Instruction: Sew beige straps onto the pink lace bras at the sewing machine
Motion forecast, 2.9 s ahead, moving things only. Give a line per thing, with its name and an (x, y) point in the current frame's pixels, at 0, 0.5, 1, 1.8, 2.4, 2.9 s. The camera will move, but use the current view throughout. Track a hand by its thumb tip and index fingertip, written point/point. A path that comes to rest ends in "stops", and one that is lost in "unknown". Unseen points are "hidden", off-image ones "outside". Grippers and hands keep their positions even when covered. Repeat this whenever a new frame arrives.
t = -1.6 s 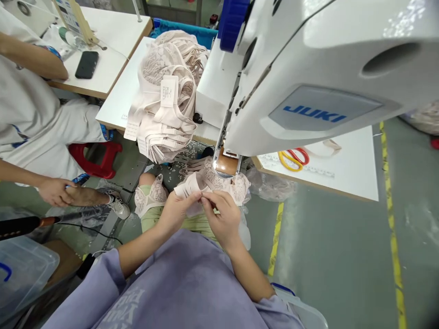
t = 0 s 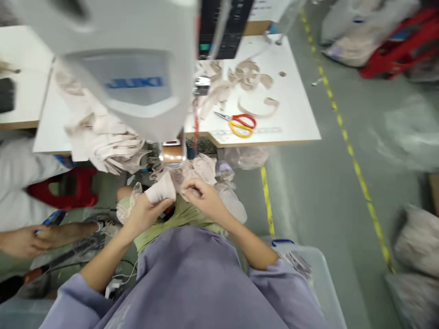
pink lace bra: (174, 184) (167, 186) (162, 183) (155, 187) (147, 172) (152, 163)
left hand: (171, 199)/(172, 194) (167, 201)/(168, 204) (165, 198)/(158, 209) (160, 190)/(162, 193) (160, 209)/(158, 177) (160, 182)/(162, 169)
right hand: (185, 192)/(181, 190) (176, 200)/(178, 198) (169, 198)/(172, 197) (170, 192)/(172, 192) (170, 165)/(171, 170) (173, 160)/(181, 163)

